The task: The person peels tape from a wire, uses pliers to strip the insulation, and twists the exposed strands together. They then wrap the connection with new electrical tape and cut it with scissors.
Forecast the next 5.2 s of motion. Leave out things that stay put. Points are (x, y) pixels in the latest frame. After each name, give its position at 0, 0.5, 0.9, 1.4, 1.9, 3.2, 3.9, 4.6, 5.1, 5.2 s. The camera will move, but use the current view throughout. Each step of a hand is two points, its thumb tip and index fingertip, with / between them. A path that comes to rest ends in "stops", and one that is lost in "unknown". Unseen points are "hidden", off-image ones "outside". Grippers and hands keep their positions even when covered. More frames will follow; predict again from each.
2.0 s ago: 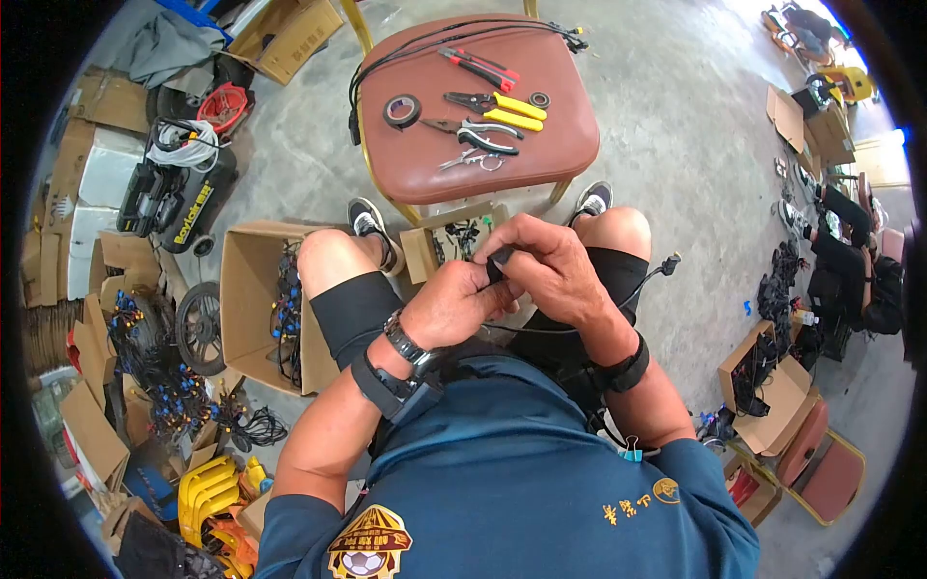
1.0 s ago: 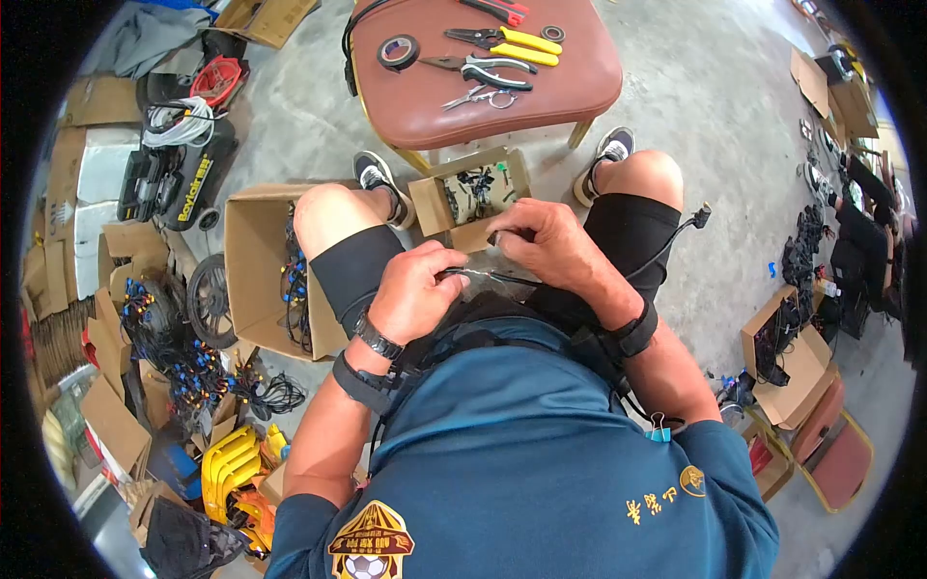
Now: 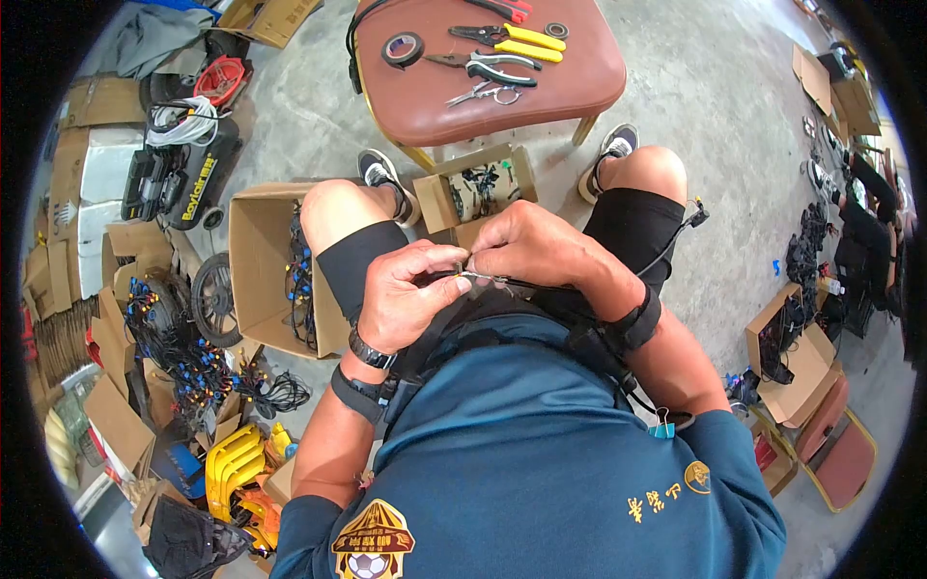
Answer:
black cable with connector: (536, 285) (549, 288) (549, 285) (540, 287) (553, 291) (573, 265) (576, 269) (579, 280) stops
strip of black electrical tape: (471, 262) (466, 269) (465, 267) (461, 266) (469, 273) (465, 224) (461, 226) (467, 231) stops
left hand: (468, 289)/(466, 255) (468, 294)/(468, 265) (464, 290)/(461, 260) (461, 288)/(460, 258) (463, 289)/(466, 269) (454, 232)/(454, 217) (459, 243)/(459, 213) (464, 251)/(466, 209) (461, 250)/(465, 226) (462, 249)/(466, 227)
right hand: (482, 268)/(482, 268) (484, 276)/(477, 270) (481, 272)/(476, 265) (477, 272)/(470, 266) (482, 281)/(467, 273) (467, 240)/(457, 229) (464, 242)/(464, 245) (470, 243)/(465, 248) (471, 253)/(473, 247) (470, 252)/(473, 246)

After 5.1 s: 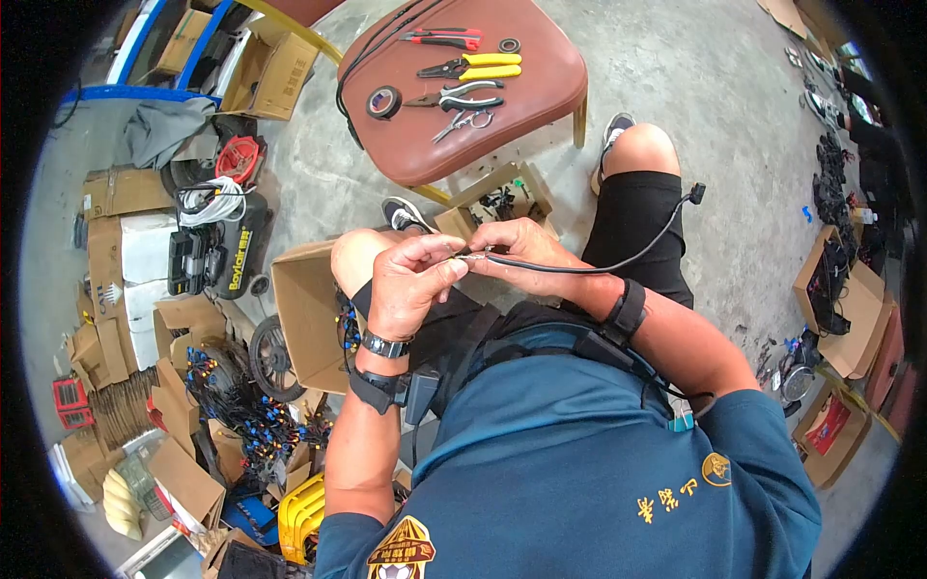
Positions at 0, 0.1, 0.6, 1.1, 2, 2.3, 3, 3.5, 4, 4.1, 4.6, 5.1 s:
black cable with connector: (577, 271) (576, 269) (575, 270) (574, 257) (573, 247) (573, 244) (536, 268) (573, 290) (578, 262) (579, 281) stops
strip of black electrical tape: (466, 253) (466, 252) (468, 259) (464, 272) (468, 279) (462, 286) (404, 207) (452, 181) (453, 165) (452, 165) (455, 169) (457, 174)
left hand: (461, 265)/(460, 244) (461, 264)/(460, 244) (460, 262)/(460, 250) (455, 244)/(452, 237) (461, 253)/(465, 237) (464, 251)/(463, 234) (465, 251)/(465, 240) (483, 293)/(480, 280) (469, 279)/(461, 265) (464, 284)/(455, 270) (471, 286)/(460, 265) (482, 292)/(479, 269)
right hand: (471, 266)/(474, 261) (471, 266)/(475, 261) (474, 269)/(475, 272) (466, 278)/(473, 286) (468, 285)/(457, 289) (470, 295)/(471, 300) (433, 256)/(366, 224) (530, 90)/(495, 100) (512, 280)/(495, 232) (506, 264)/(492, 204) (481, 260)/(461, 242) (481, 268)/(461, 256)

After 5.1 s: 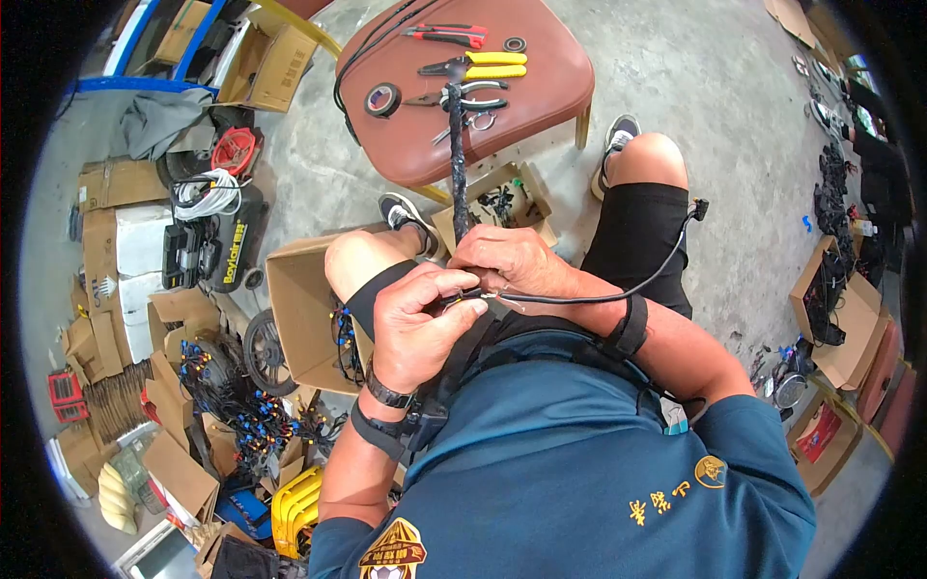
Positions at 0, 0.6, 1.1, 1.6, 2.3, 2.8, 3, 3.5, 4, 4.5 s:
black cable with connector: (582, 300) (588, 301) (586, 290) (580, 281) (585, 278) (526, 271) (554, 282) (572, 289) (575, 273) (578, 282)
strip of black electrical tape: (458, 181) (460, 181) (462, 192) (478, 221) (488, 306) (514, 288) (581, 208) (523, 201) (467, 244) (474, 250)
left hand: (481, 306)/(478, 283) (481, 300)/(480, 288) (474, 284)/(476, 266) (469, 267)/(463, 255) (451, 264)/(463, 248) (466, 271)/(466, 254) (468, 270)/(463, 258) (467, 272)/(464, 268) (457, 246)/(456, 246) (457, 254)/(455, 253)
right hand: (480, 279)/(460, 267) (469, 297)/(474, 289) (480, 295)/(497, 287) (481, 318)/(498, 313) (517, 354)/(507, 353) (567, 336)/(528, 319) (641, 265)/(561, 208) (599, 75)/(559, 117) (507, 344)/(496, 332) (471, 260)/(471, 245)

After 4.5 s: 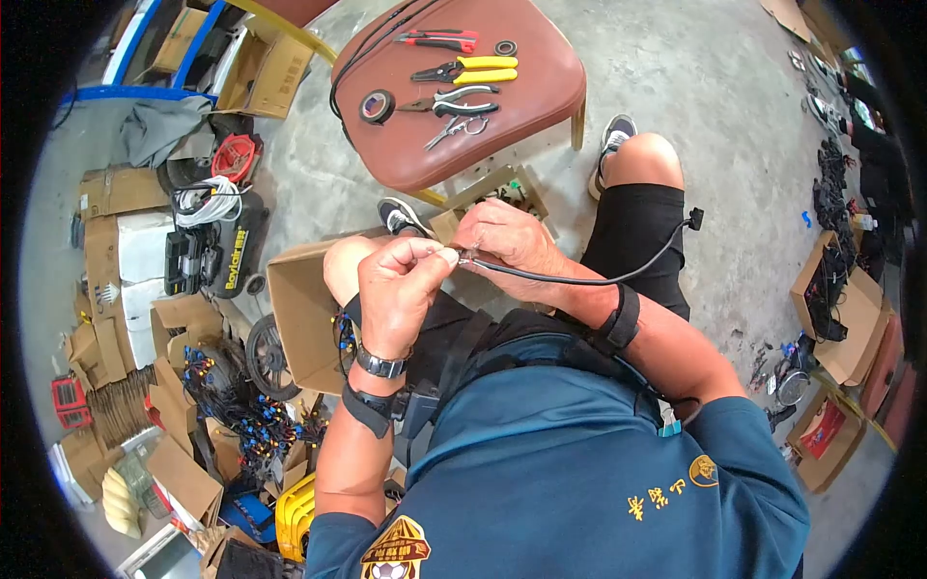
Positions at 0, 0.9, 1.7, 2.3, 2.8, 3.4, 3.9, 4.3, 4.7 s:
black cable with connector: (569, 282) (571, 281) (570, 283) (568, 264) (568, 255) (555, 297) (560, 308) (566, 299) (563, 292)
strip of black electrical tape: (466, 253) (462, 271) (475, 283) (473, 289) (481, 294) (443, 248) (455, 180) (522, 177) (468, 264)
left hand: (449, 258)/(447, 256) (447, 264)/(439, 260) (448, 260)/(447, 227) (446, 256)/(444, 223) (453, 266)/(447, 225) (462, 268)/(461, 238) (471, 287)/(464, 242) (463, 279)/(451, 244) (454, 262)/(445, 233)
right hand: (463, 263)/(463, 249) (466, 293)/(482, 288) (483, 303)/(481, 306) (487, 311)/(476, 322) (497, 310)/(477, 316) (445, 291)/(423, 277) (469, 61)/(440, 69) (570, 73)/(559, 68) (548, 158)/(537, 155)

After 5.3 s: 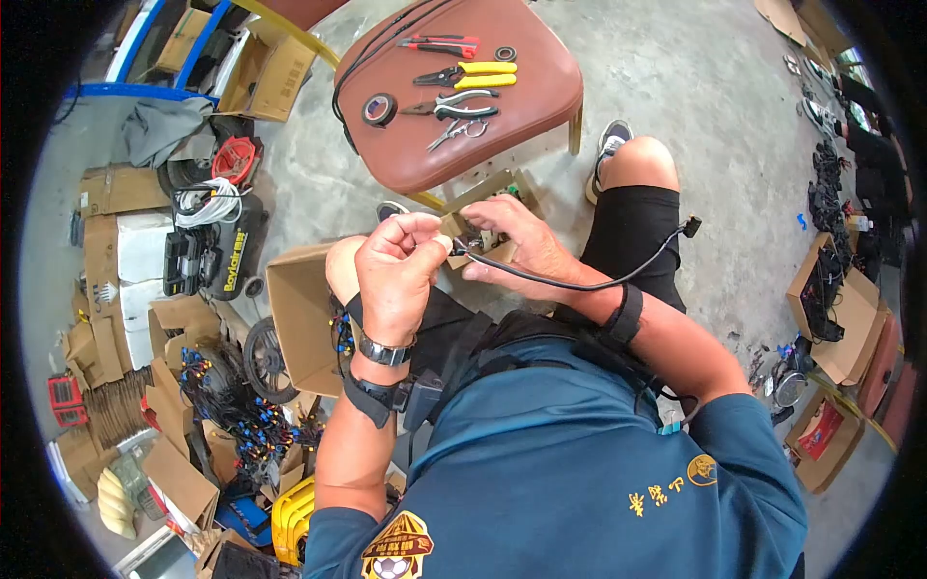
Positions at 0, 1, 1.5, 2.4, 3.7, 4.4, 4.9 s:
black cable with connector: (563, 285) (573, 278) (573, 278) (585, 278) (567, 298) (575, 309) (577, 314)
strip of black electrical tape: (458, 246) (479, 263) (486, 284) (480, 280) (438, 211) (448, 221) (493, 217)
left hand: (444, 241)/(436, 221) (467, 272)/(465, 269) (465, 268)/(466, 258) (464, 252)/(465, 241) (485, 281)/(475, 278) (495, 304)/(484, 298) (497, 313)/(487, 305)
right hand: (472, 266)/(472, 215) (483, 277)/(492, 276) (481, 294)/(478, 304) (487, 311)/(479, 329) (386, 137)/(378, 151) (382, 148)/(378, 161) (477, 138)/(464, 144)

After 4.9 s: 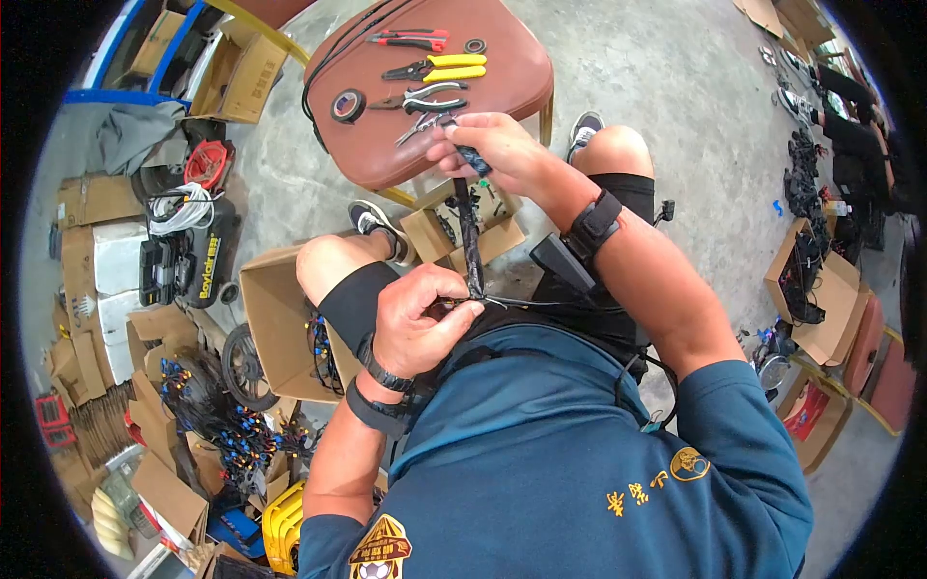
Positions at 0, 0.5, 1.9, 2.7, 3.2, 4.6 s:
black cable with connector: (553, 304) (557, 292) (569, 268) (570, 270) (565, 246) (544, 253)
strip of black electrical tape: (465, 210) (497, 218) (469, 247) (486, 268) (471, 272) (449, 244)
left hand: (472, 306)/(461, 299) (462, 276)/(455, 262) (460, 276)/(461, 263) (462, 269)/(470, 230) (453, 250)/(453, 206) (423, 225)/(423, 194)
right hand: (447, 131)/(434, 137) (502, 143)/(500, 154) (471, 243)/(460, 236) (464, 284)/(473, 284) (477, 289)/(492, 296) (455, 265)/(447, 236)

